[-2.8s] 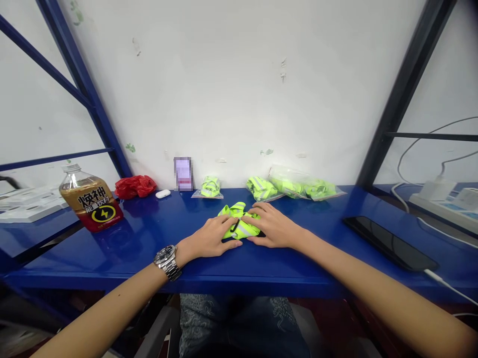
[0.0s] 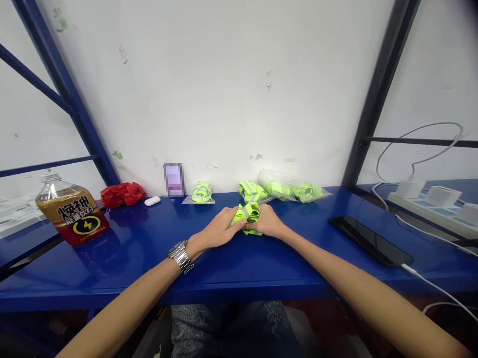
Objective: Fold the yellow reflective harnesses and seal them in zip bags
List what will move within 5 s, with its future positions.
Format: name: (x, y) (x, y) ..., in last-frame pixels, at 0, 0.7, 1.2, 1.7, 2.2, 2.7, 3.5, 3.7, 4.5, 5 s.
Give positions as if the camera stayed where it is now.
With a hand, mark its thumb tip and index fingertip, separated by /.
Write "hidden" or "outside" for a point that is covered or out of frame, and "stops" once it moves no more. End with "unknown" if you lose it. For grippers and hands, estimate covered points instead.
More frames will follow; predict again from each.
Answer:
yellow reflective harness: (246, 217) (235, 222) (242, 219) (249, 221) (250, 221) (250, 222) (249, 210) (256, 208) (257, 206) (248, 218)
left hand: (245, 220)/(244, 220) (255, 208)/(252, 216) (259, 236)/(257, 207) (246, 234)/(251, 202) (250, 230)/(250, 203) (252, 231)/(255, 203) unknown
right hand: (244, 226)/(248, 221) (246, 221)/(250, 222) (248, 222)/(249, 219) (248, 202)/(246, 218) (247, 205)/(248, 219) (250, 204)/(244, 210) (257, 195)/(257, 206) (257, 197)/(259, 208) (257, 197)/(256, 205) (246, 207)/(249, 212)

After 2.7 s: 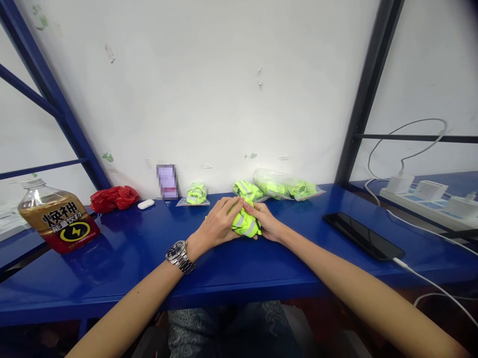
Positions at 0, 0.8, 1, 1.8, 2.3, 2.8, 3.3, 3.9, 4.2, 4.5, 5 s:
yellow reflective harness: (245, 222) (244, 210) (250, 208) (251, 206) (243, 218) (251, 221) (253, 218) (252, 213) (248, 208) (255, 207) (262, 197)
clear zip bag: (273, 177) (273, 177) (273, 177) (273, 177) (273, 177) (273, 177) (273, 177) (273, 177) (273, 177) (271, 176) (219, 184)
right hand: (244, 204)/(239, 210) (251, 195)/(252, 206) (251, 197)/(253, 208) (250, 196)/(250, 204) (240, 208)/(244, 212) (248, 212)/(251, 213) (251, 196)/(247, 210) (251, 199)/(252, 203) (252, 196)/(252, 202) (257, 195)/(259, 202) (268, 186)/(274, 196)

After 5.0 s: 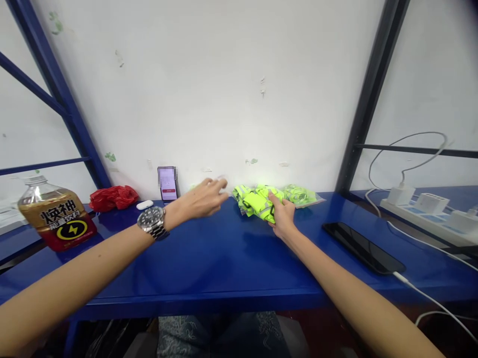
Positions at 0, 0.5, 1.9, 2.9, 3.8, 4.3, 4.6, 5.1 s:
yellow reflective harness: (261, 204) (262, 202) (250, 214) (248, 211) (251, 208) (254, 208) (251, 210) (249, 213)
clear zip bag: (218, 189) (224, 219) (221, 215) (226, 209) (233, 198) (229, 203) (223, 205) (215, 210)
left hand: (219, 203)/(223, 201) (234, 243)/(245, 195) (244, 227)/(241, 196) (229, 197)/(229, 203) (235, 208)/(233, 213) (244, 219)/(242, 208) (244, 211)/(233, 214) (242, 213)/(231, 217)
right hand: (268, 192)/(273, 202) (270, 191)/(275, 201) (253, 202)/(250, 202) (252, 205)/(258, 201) (254, 202)/(260, 198) (258, 197)/(263, 199) (254, 201)/(257, 204) (243, 214)/(253, 203)

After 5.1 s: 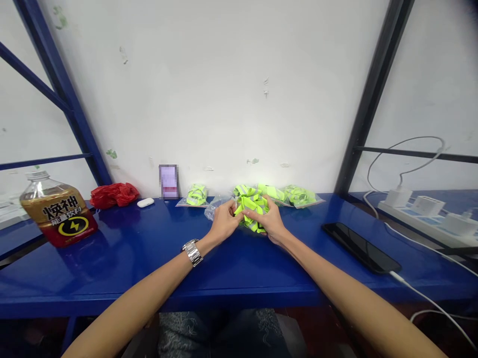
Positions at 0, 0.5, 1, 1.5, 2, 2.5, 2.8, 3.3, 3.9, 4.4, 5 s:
yellow reflective harness: (251, 212) (254, 208) (254, 206) (251, 209) (247, 218) (246, 211) (242, 220) (238, 227) (248, 213) (247, 222) (248, 217)
clear zip bag: (218, 208) (220, 205) (219, 208) (223, 204) (207, 216) (219, 208) (223, 206) (225, 205) (218, 197) (213, 211) (217, 211)
left hand: (243, 212)/(232, 215) (244, 209)/(239, 213) (246, 209)/(241, 218) (240, 228)/(237, 195) (238, 224)/(240, 203) (234, 214)/(240, 198) (233, 211)/(232, 215) (226, 211)/(225, 213) (234, 227)/(239, 195) (238, 230)/(242, 208) (247, 231)/(248, 204)
right hand: (245, 213)/(255, 202) (253, 205)/(262, 201) (249, 208)/(259, 204) (249, 211)/(254, 201) (241, 225)/(242, 207) (249, 221)/(244, 206) (253, 227)/(240, 205) (250, 229)/(234, 221) (245, 216)/(245, 210) (240, 221)/(238, 211) (239, 217)/(242, 213)

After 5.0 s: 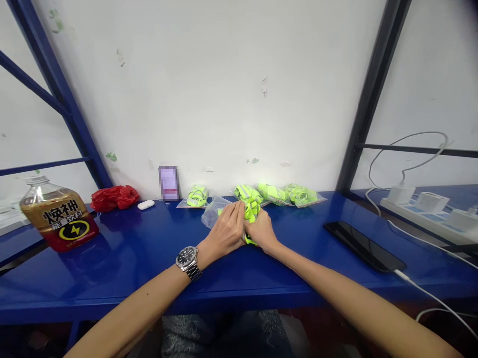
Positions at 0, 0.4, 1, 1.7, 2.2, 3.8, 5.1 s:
yellow reflective harness: (249, 217) (248, 220) (249, 220) (247, 220) (243, 218) (234, 222) (236, 228)
clear zip bag: (217, 212) (212, 213) (212, 219) (221, 217) (218, 218) (221, 224) (233, 229)
left hand: (248, 231)/(248, 204) (241, 233)/(243, 202) (246, 236)/(247, 207) (246, 234)/(244, 201) (250, 236)/(244, 202) (243, 236)/(247, 206) (246, 240)/(245, 203)
right hand: (240, 217)/(243, 213) (243, 219)/(242, 214) (236, 224)/(241, 217) (244, 219)/(240, 211) (237, 225)/(238, 219) (242, 235)/(237, 220) (241, 222)/(248, 234)

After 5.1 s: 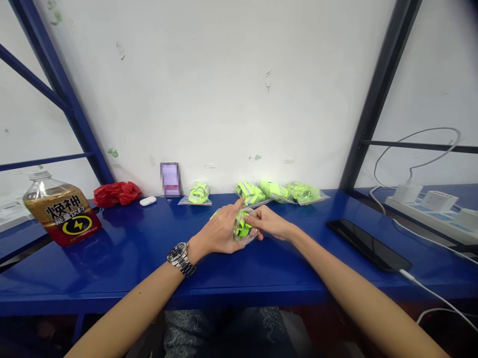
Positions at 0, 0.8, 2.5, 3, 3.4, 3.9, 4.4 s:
yellow reflective harness: (238, 225) (238, 225) (228, 226) (241, 209) (242, 214) (237, 213) (240, 217)
clear zip bag: (235, 226) (240, 228) (230, 228) (242, 211) (242, 212) (237, 210) (240, 214)
left hand: (249, 238)/(248, 200) (251, 233)/(248, 199) (250, 238)/(266, 216) (256, 223)/(244, 182) (236, 188)/(237, 192) (228, 187)/(221, 196) (220, 189)/(216, 191)
right hand: (244, 219)/(251, 231) (243, 216)/(249, 226) (243, 221)/(251, 224) (258, 204)/(251, 204) (263, 186)/(252, 196) (255, 197)/(253, 200) (256, 186)/(259, 191)

